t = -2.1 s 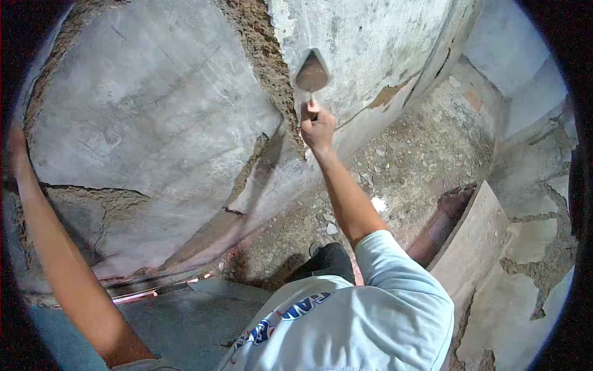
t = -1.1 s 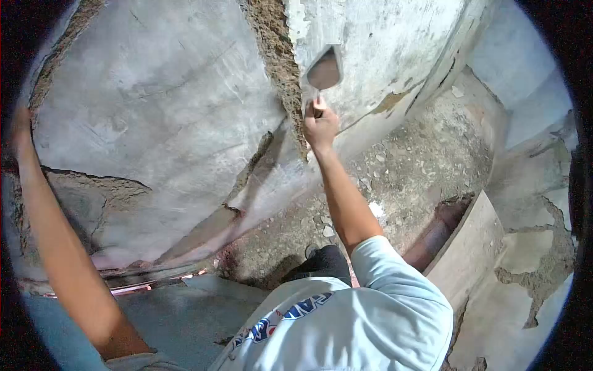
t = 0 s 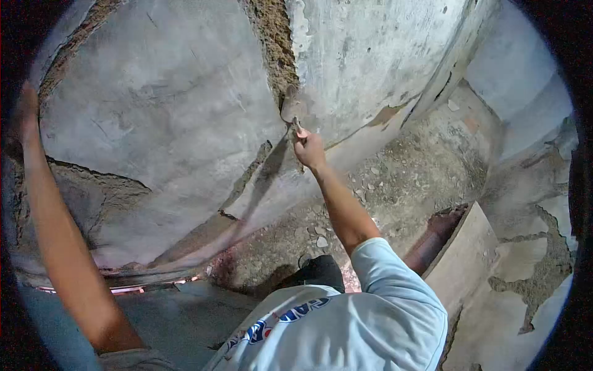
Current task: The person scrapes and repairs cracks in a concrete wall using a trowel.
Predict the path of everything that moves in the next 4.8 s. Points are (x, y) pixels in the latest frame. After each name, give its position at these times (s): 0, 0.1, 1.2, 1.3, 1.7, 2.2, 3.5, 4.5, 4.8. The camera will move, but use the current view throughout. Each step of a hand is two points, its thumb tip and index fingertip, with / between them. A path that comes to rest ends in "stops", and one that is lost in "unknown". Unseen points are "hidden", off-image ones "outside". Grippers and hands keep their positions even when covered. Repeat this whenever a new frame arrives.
steel trowel with orange and black handle: (295, 113) (318, 108) (324, 100) (293, 109) (305, 188) (302, 157) (369, 167) (330, 75) (341, 73)
right hand: (302, 133)/(302, 134) (307, 131)/(306, 131) (302, 122)/(303, 125) (296, 130)/(299, 131) (298, 202)/(303, 204) (291, 184)/(295, 183) (362, 144)/(364, 140) (380, 62)/(375, 75) (395, 63)/(390, 76)

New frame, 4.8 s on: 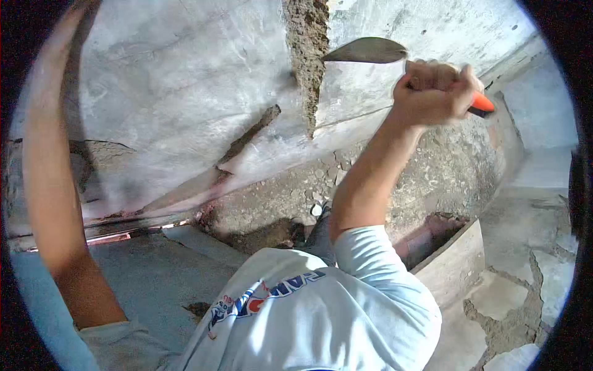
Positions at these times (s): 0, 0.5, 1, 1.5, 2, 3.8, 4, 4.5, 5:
steel trowel with orange and black handle: (389, 53) (353, 50) (406, 59) (352, 62) (405, 70) (350, 48) (320, 61) (392, 52) (315, 62)
right hand: (467, 70)/(453, 83) (412, 44)/(418, 46) (480, 92)/(461, 97) (415, 58)/(414, 73) (458, 91)/(451, 110) (449, 71)/(424, 71) (384, 66)/(391, 69) (431, 78)/(431, 81) (364, 49)/(379, 60)

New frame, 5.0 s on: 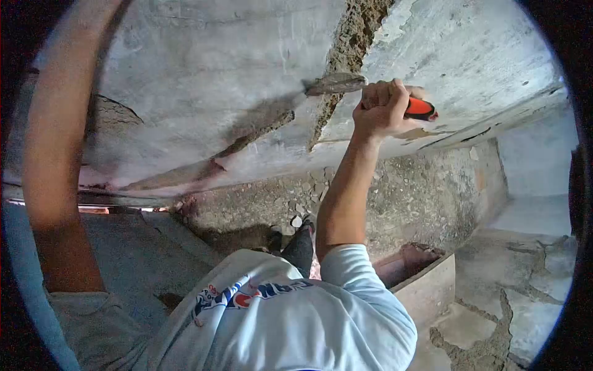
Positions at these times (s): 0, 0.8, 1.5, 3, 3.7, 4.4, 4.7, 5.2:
steel trowel with orange and black handle: (353, 83) (423, 86) (350, 78) (338, 98) (331, 235) (374, 99) (373, 101) (361, 94)
right hand: (399, 84)/(408, 96) (453, 139)/(451, 129) (384, 58)/(390, 74) (329, 100)/(338, 111) (353, 223)/(353, 227) (334, 121)/(335, 120) (324, 112)/(323, 117) (313, 115)/(315, 112)

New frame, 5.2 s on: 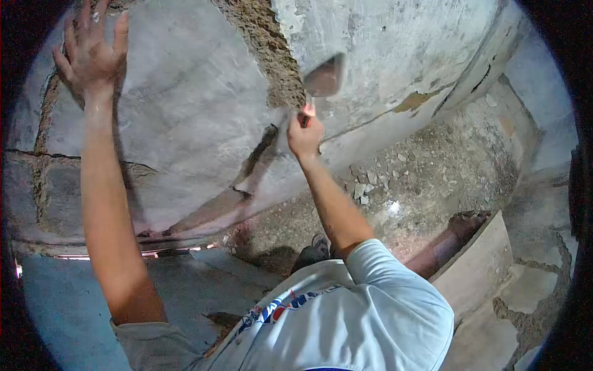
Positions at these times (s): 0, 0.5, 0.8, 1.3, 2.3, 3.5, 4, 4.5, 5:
steel trowel with orange and black handle: (320, 84) (314, 80) (285, 132) (313, 84) (305, 99) (316, 102) (358, 233) hidden hidden
right hand: (285, 121)/(288, 117) (285, 118)/(287, 116) (295, 160)/(297, 156) (320, 110)/(322, 107) (315, 117)/(321, 119) (303, 129)/(308, 131) (356, 243)/(362, 243) (372, 253)/(373, 263) (362, 234)/(365, 242)

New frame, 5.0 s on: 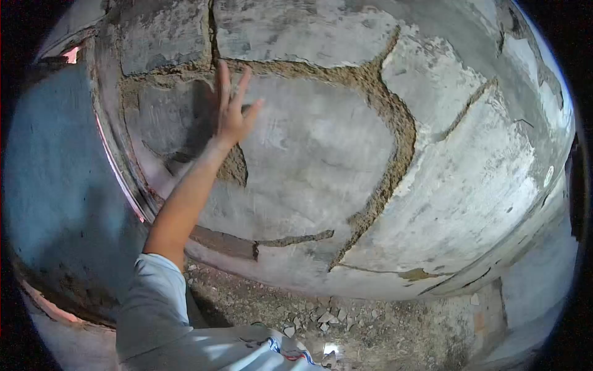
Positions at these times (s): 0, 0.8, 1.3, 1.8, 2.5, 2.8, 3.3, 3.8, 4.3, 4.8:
steel trowel with orange and black handle: hidden (298, 313) (286, 245) (275, 222) (339, 114) (340, 123) (345, 100) (341, 101) (363, 125) (341, 104)
left hand: (263, 101)/(250, 70) (212, 68)/(203, 45) unknown
right hand: (324, 342)/(321, 349) (299, 326)/(303, 329) (285, 274)/(286, 269) (265, 255)/(272, 252) (299, 123)/(306, 124) (301, 125)/(308, 124) (309, 126)/(314, 124) (319, 134)/(322, 139) (310, 126)/(317, 129) (313, 133)/(321, 136)

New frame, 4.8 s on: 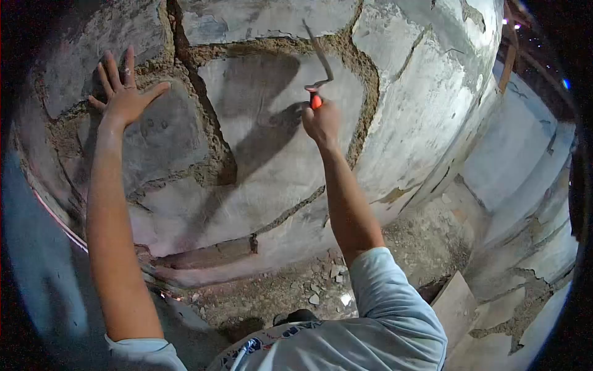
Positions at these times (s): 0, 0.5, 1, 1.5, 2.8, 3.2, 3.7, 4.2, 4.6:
steel trowel with orange and black handle: (326, 69) (365, 77) (335, 102) (323, 66) (325, 79) (330, 74) (358, 80) (327, 73) (326, 70)

